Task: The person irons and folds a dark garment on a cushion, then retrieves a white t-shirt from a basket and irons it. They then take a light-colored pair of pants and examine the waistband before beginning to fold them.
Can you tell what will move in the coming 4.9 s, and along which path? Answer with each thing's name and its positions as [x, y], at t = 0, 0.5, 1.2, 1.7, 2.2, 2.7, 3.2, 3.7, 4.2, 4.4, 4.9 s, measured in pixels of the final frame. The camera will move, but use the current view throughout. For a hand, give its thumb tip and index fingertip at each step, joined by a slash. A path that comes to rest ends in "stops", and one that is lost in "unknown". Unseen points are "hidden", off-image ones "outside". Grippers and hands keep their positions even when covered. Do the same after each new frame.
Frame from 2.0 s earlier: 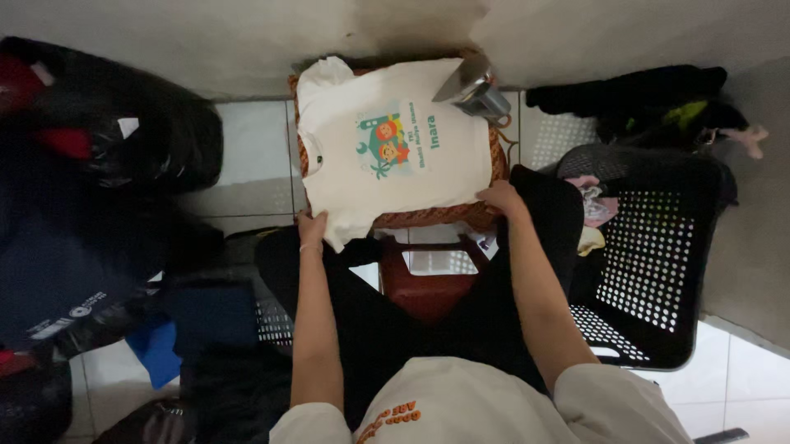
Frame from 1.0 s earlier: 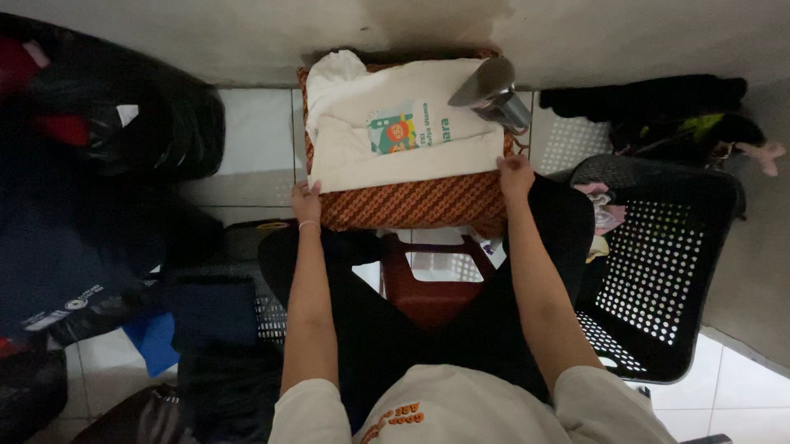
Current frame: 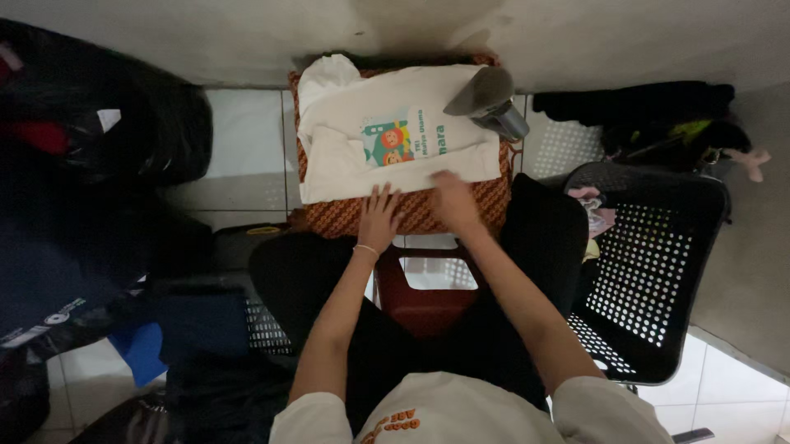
white printed t-shirt: [395, 136] [392, 133] [393, 130] [399, 121] [395, 126] [394, 127] [395, 172] [395, 179] [394, 181] [393, 181] [399, 185]
grey clothes iron: [489, 101] [489, 101] [485, 91] [438, 173] [465, 167] [543, 141] [549, 135] [481, 61] [462, 69] [461, 73] [465, 65]
left hand: [399, 213]/[398, 188] [327, 199]/[316, 186] [311, 196]/[305, 188] [310, 185]/[302, 185] [365, 185]/[367, 180] [400, 178]/[398, 174] [398, 227]/[399, 226] [358, 222]/[358, 211] [326, 209]/[329, 207] [321, 205]/[322, 202] [326, 199]/[311, 192]
right hand: [439, 194]/[434, 183] [474, 173]/[485, 164] [496, 105]/[506, 99] [406, 189]/[415, 178] [442, 177]/[461, 166] [533, 130]/[568, 133] [533, 121]/[568, 126] [489, 84]/[505, 54] [472, 87]/[481, 70] [463, 89]/[491, 68] [467, 176]/[481, 168]

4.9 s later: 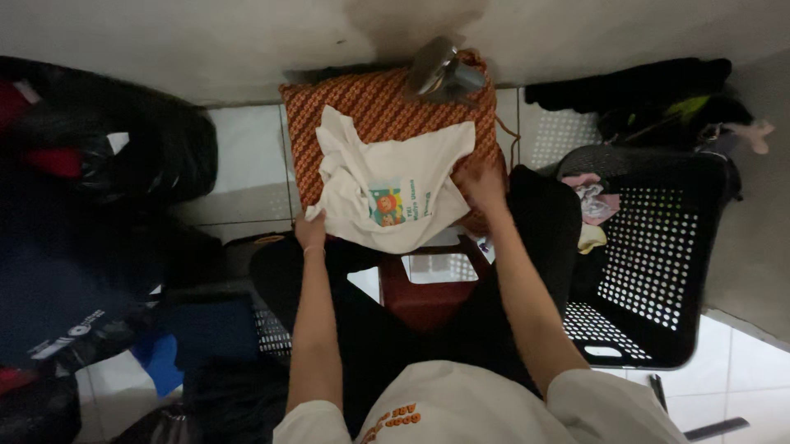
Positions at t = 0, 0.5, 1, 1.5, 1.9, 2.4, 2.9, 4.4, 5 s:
white printed t-shirt: [393, 187] [392, 188] [377, 154] [399, 160] [404, 171] [406, 172] [402, 166] [407, 201] [413, 198]
left hand: [325, 207]/[310, 201] [293, 224]/[278, 223] [227, 160]/[203, 149] [311, 213]/[295, 197] [328, 225]/[315, 213] [321, 173]/[299, 159] [328, 134]/[306, 120] [385, 217]/[367, 192] [366, 197]/[353, 175]
right hand: [459, 174]/[473, 166] [493, 206]/[499, 196] [537, 96]/[548, 71] [492, 184]/[484, 176] [488, 203]/[489, 198] [488, 123]/[496, 114] [471, 102]/[478, 96] [483, 174]/[502, 168] [493, 154]/[500, 147]

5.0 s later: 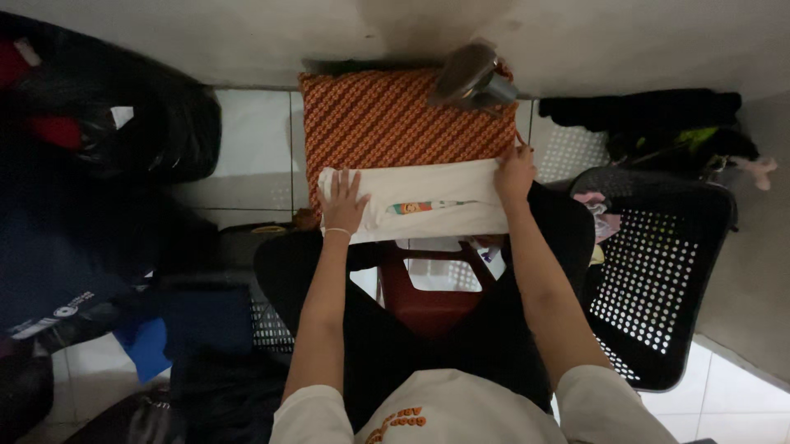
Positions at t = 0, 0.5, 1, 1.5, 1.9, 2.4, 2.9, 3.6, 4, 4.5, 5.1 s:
white printed t-shirt: [417, 201] [412, 196] [377, 194] [365, 203] [372, 200] [364, 200] [370, 198] [401, 181] [396, 176] [391, 183] [394, 191]
grey clothes iron: [473, 78] [473, 78] [473, 78] [473, 78] [473, 78] [473, 78] [473, 78] [473, 78] [473, 78] [400, 145] [405, 160]
left hand: [368, 196]/[357, 172] [388, 207]/[373, 181] [323, 178]/[336, 178] [335, 188]/[325, 177] [335, 183]/[329, 175] [319, 186]/[314, 172] [358, 198]/[324, 175] [393, 163]/[376, 132] [367, 209]/[362, 212] [360, 210]/[363, 215] [360, 209]/[363, 216]
right hand: [501, 162]/[508, 155] [481, 183]/[503, 179] [355, 216]/[370, 176] [395, 194]/[392, 171] [407, 163]/[412, 157] [391, 175]/[396, 153] [384, 202]/[403, 166] [424, 218]/[419, 219] [491, 101]/[523, 80] [406, 158]/[409, 132] [388, 171]/[385, 160]

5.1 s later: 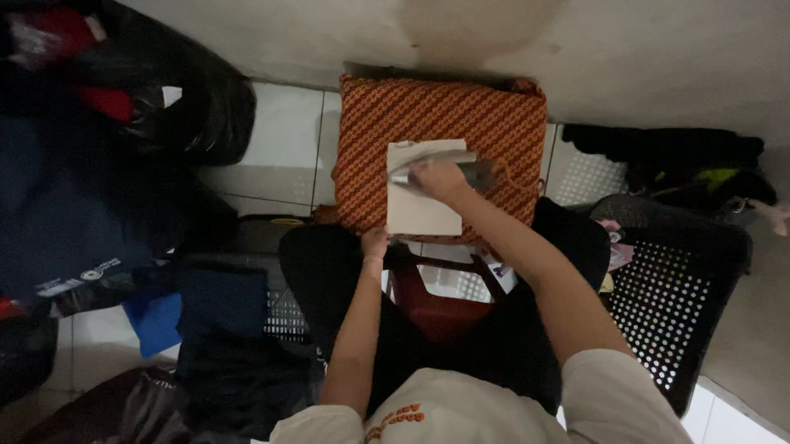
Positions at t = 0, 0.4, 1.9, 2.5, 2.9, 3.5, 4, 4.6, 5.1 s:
white printed t-shirt: [422, 203] [419, 194] [424, 165] [416, 190] [410, 196] [409, 194] [418, 192] [363, 236] [61, 421]
grey clothes iron: [442, 175] [441, 164] [510, 165] [511, 168] [461, 168] [459, 165] [505, 158] [486, 178] [482, 197]
left hand: [388, 217]/[391, 225] [389, 208]/[395, 223] [424, 214]/[441, 182] [382, 214]/[363, 198] [403, 224]/[378, 198] [410, 222]/[378, 193] [395, 208]/[358, 203] [362, 219]/[352, 210] [136, 381]/[126, 361]
right hand: [421, 183]/[419, 173] [414, 163]/[418, 146] [488, 154]/[512, 138] [489, 154]/[516, 138] [443, 163]/[458, 145] [440, 145]/[442, 130] [485, 150]/[509, 124] [444, 173]/[468, 141] [414, 262]/[433, 231]

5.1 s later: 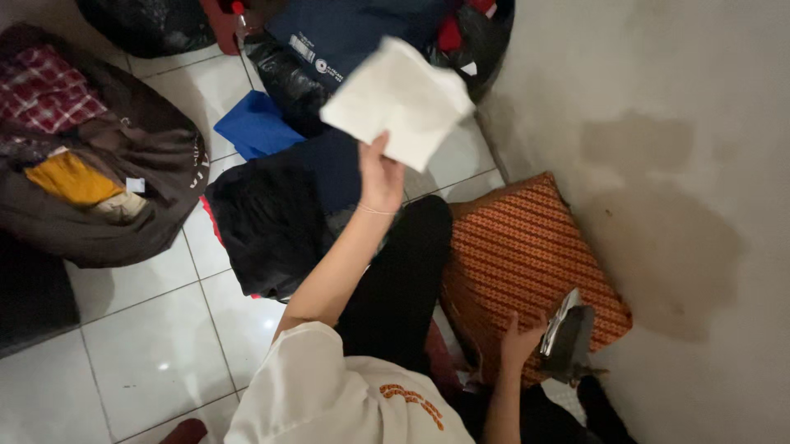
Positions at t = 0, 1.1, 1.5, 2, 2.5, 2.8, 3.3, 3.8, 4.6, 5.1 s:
white printed t-shirt: [397, 101] [366, 158] [499, 333] stops
pale pink garment: hidden hidden hidden [533, 430] [533, 430] [533, 430] [541, 442] outside outside [560, 383]
left hand: [386, 135]/[380, 119] [376, 187]/[391, 193] [541, 313]/[546, 307] outside outside outside outside outside outside [554, 322]/[564, 308]
right hand: [516, 307]/[547, 310] [501, 316]/[519, 316] [564, 378]/[573, 376] outside outside outside [526, 426]/[528, 428] outside outside outside

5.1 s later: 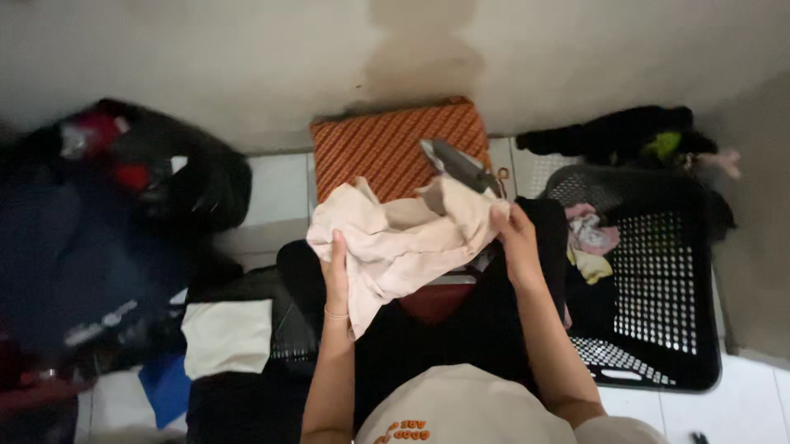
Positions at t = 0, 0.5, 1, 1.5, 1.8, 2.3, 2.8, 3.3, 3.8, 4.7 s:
pale pink garment: [397, 241] [404, 257] [434, 250] [436, 268] [452, 246] [447, 229] [466, 248] [465, 247] [441, 257] [380, 277]
left hand: [340, 233]/[339, 215] [408, 249]/[403, 226] [365, 245]/[362, 235] [514, 334]/[523, 326] [476, 315]/[481, 301] [481, 280]/[474, 276] [475, 320]/[462, 318] [430, 268]/[446, 254] [374, 243]/[387, 222] [340, 183]/[342, 158]
right hand: [494, 212]/[490, 203] [433, 250]/[430, 240] [503, 222]/[497, 214] [407, 254]/[406, 248] [423, 219]/[423, 208] [427, 216]/[430, 198] [437, 215]/[440, 191] [448, 228]/[450, 201] [468, 211]/[472, 188] [404, 302]/[393, 282]

